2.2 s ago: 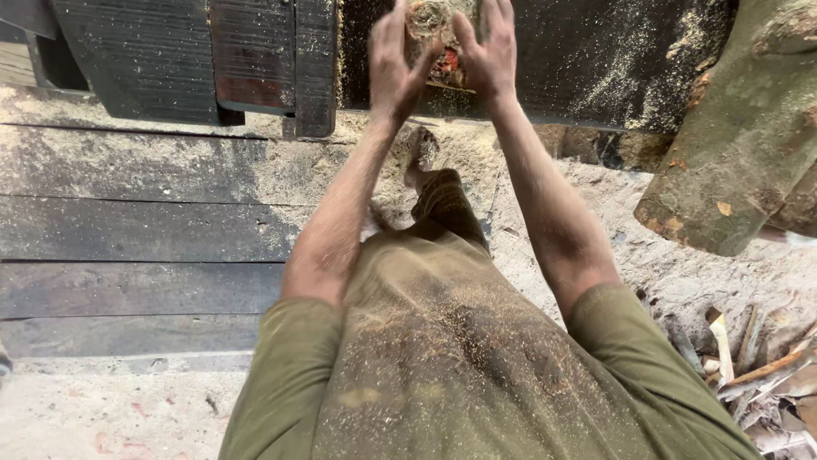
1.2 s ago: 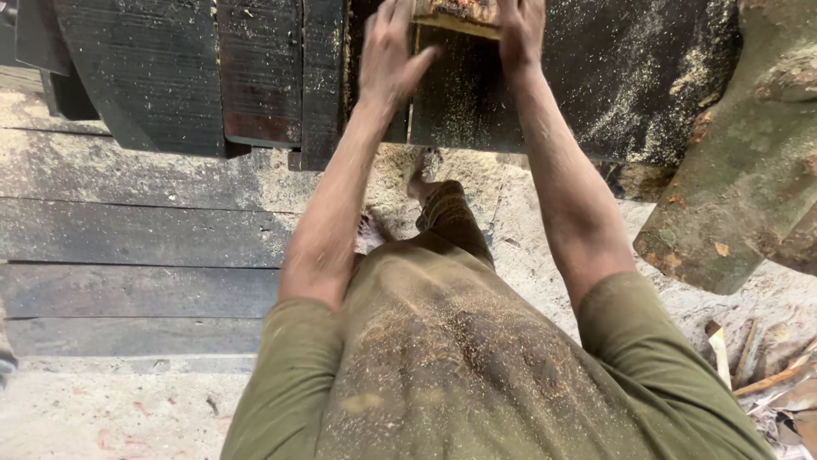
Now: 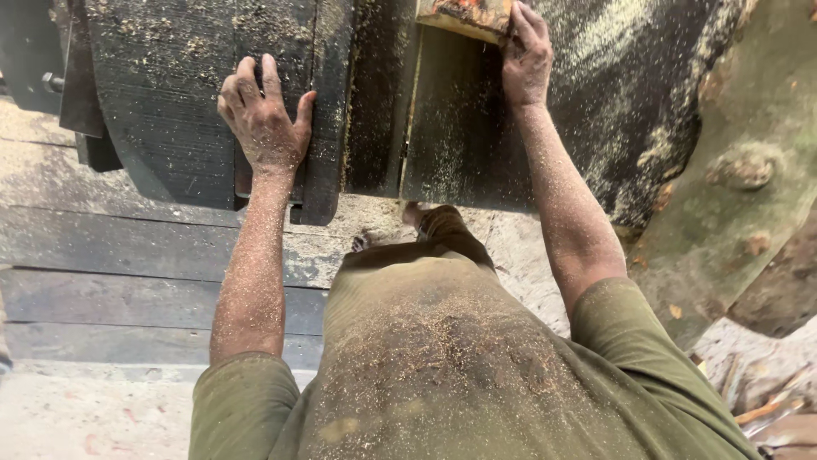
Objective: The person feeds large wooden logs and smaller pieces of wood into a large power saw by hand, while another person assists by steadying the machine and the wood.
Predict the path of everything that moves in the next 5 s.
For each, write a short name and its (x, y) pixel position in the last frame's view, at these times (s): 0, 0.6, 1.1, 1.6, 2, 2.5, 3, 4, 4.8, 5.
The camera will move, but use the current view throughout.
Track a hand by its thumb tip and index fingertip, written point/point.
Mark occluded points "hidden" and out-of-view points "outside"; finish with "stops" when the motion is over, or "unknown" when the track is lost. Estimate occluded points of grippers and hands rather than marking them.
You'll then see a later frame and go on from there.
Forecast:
sawn log piece with orange mark: (465, 17) hidden hidden (543, 66) (418, 163) (373, 127) (380, 113) hidden hidden hidden
long dark wooden guide bar: (325, 112) (325, 112) (325, 112) (325, 112) (325, 112) (325, 112) (325, 112) (325, 112) (316, 147) (318, 202)
left hand: (312, 88)/(264, 57) (317, 92)/(268, 62) (314, 87)/(266, 58) (324, 92)/(284, 59) (365, 239)/(380, 223) (351, 184)/(326, 157) (358, 155)/(341, 119) (327, 119)/(298, 80) (310, 181)/(306, 170) (308, 259)/(314, 260)
right hand: (507, 29)/outside outside unknown

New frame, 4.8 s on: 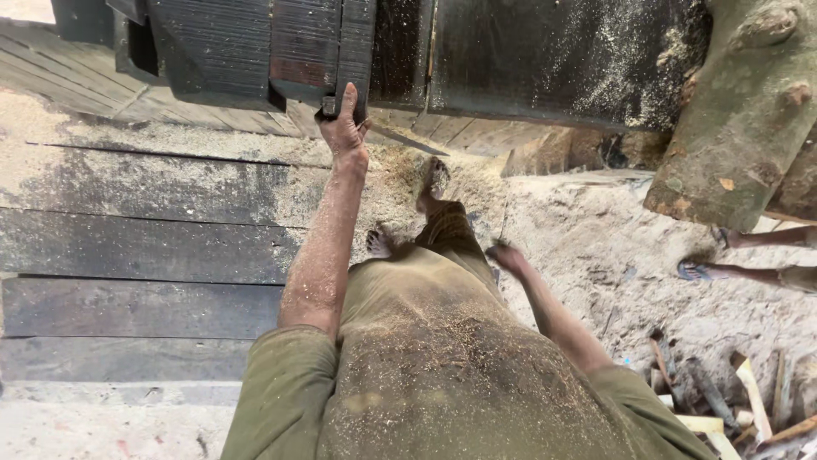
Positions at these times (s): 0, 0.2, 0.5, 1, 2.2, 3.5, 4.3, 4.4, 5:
long dark wooden guide bar: (355, 57) (359, 105) (355, 176) (261, 99) (477, 60) stops
knotty green-barked log: (740, 109) (740, 109) (740, 109) (740, 109) hidden (759, 145) (618, 72) (595, 66) (610, 81)
left hand: (351, 88)/(343, 93) (351, 161)/(354, 171) (335, 288)/(331, 275) (236, 145)/(293, 138) (368, 276)/(370, 284) (728, 200)/(686, 168) (563, 119)/(562, 127) (535, 113)/(545, 124) (591, 103)/(587, 128)
right hand: (479, 245)/(486, 240) (428, 180)/(434, 159) (360, 178)/(363, 167) (334, 131)/(342, 74) (378, 4)/outside (775, 172)/(808, 161) (611, 146)/(677, 86) (602, 129)/(670, 70) (620, 106)/(695, 57)

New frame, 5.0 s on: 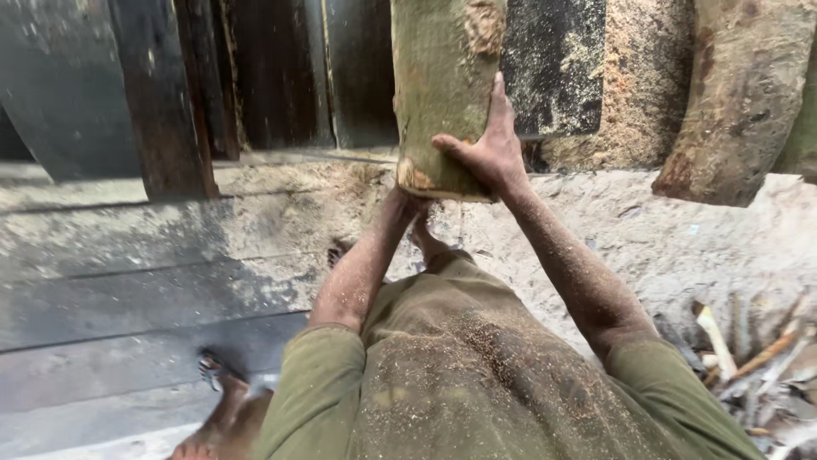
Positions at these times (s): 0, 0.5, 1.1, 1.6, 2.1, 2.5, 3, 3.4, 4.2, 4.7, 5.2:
knotty green-barked log: (449, 100) (441, 156) (455, 173) (499, 175) (436, 208) (422, 203) (405, 170) (399, 146) (396, 84) (398, 43) (388, 33)
left hand: (432, 127)/(448, 147) (398, 246)/(353, 241) (400, 213)/(414, 218) (468, 231)/(438, 194) (386, 268)/(404, 254) (367, 274)/(373, 239) (354, 237)/(356, 209) (351, 208)/(348, 192) (349, 130)/(347, 129) (354, 79)/(354, 89) (340, 76)/(327, 73)
right hand: (436, 138)/(509, 71) (450, 200)/(417, 185) (489, 201)/(488, 180) (560, 210)/(514, 191) (480, 242)/(460, 209) (476, 234)/(464, 209) (453, 198)/(436, 180) (449, 171)/(437, 155) (445, 92)/(429, 89) (443, 38)/(430, 48) (431, 53)/(441, 28)

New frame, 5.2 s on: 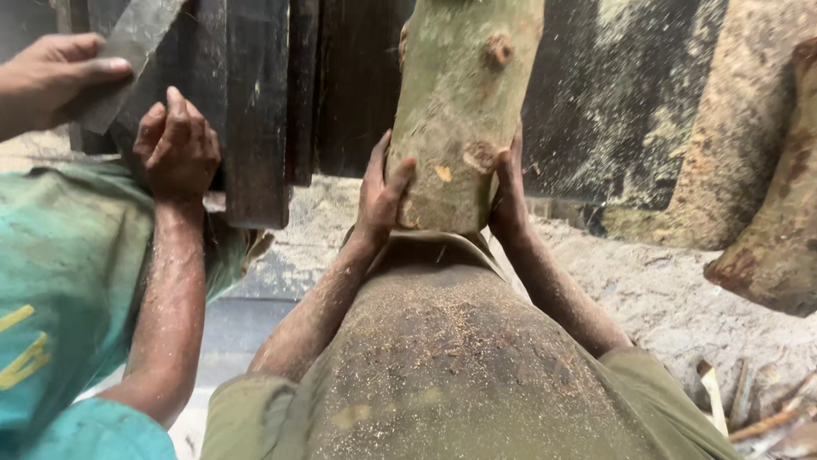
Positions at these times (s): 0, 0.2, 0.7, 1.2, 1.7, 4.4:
knotty green-barked log: (462, 115) (460, 130) (453, 127) (445, 82) (442, 78) hidden
left hand: (407, 159)/(386, 133) (412, 160)/(390, 137) (416, 136)/(392, 114) (396, 54)/(384, 37) (373, 80)/(376, 55) (328, 277)/(324, 281)
right hand: (506, 153)/(515, 111) (504, 153)/(518, 117) (503, 122)/(514, 93) (516, 39)/(498, 29) (478, 94)/(506, 49) (497, 64)/(535, 20)

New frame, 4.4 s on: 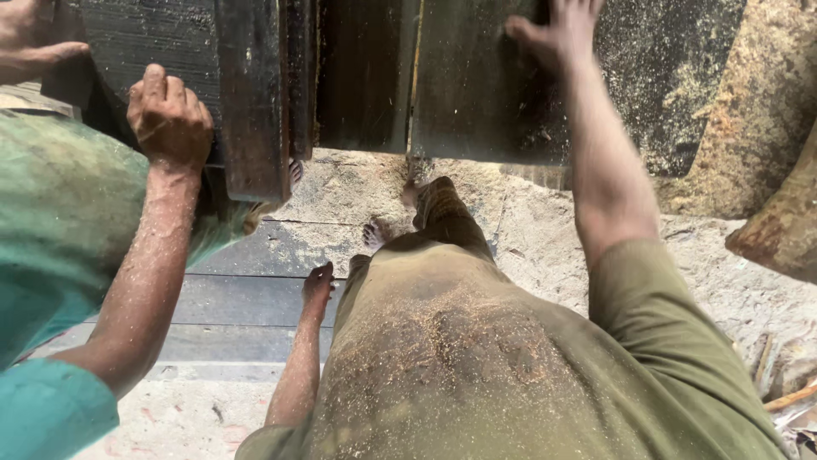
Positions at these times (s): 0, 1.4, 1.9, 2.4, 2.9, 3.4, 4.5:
knotty green-barked log: hidden hidden hidden (503, 122) (453, 180) (420, 187) (417, 165)
split log with yellow cut face: hidden hidden outside (741, 163) stops
left hand: (331, 261)/(329, 265) (331, 236)/(327, 241) (339, 243)/(336, 248) (436, 164)/(433, 164) (419, 225)/(411, 212) (396, 228)/(396, 220) (395, 228)/(382, 193)

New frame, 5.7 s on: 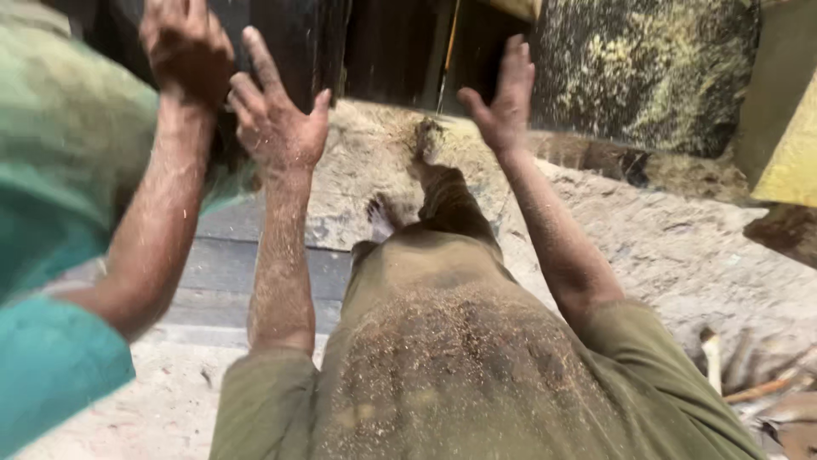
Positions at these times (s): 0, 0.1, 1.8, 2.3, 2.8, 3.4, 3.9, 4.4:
long dark wooden guide bar: (291, 51) (295, 87) (344, 52) (344, 52) (344, 52) (344, 52) (344, 52) hidden
knotty green-barked log: (508, 9) (508, 9) hidden (488, 125) (401, 200) (404, 161) (411, 152) (451, 79)
left hand: (325, 102)/(242, 45) (335, 145)/(268, 100) (343, 213)/(331, 213) (402, 141)/(442, 141) (375, 258)/(381, 243) (357, 194)/(343, 166) (378, 194)/(384, 176) unknown
right hand: (457, 91)/(506, 40) (431, 132)/(464, 78) unknown

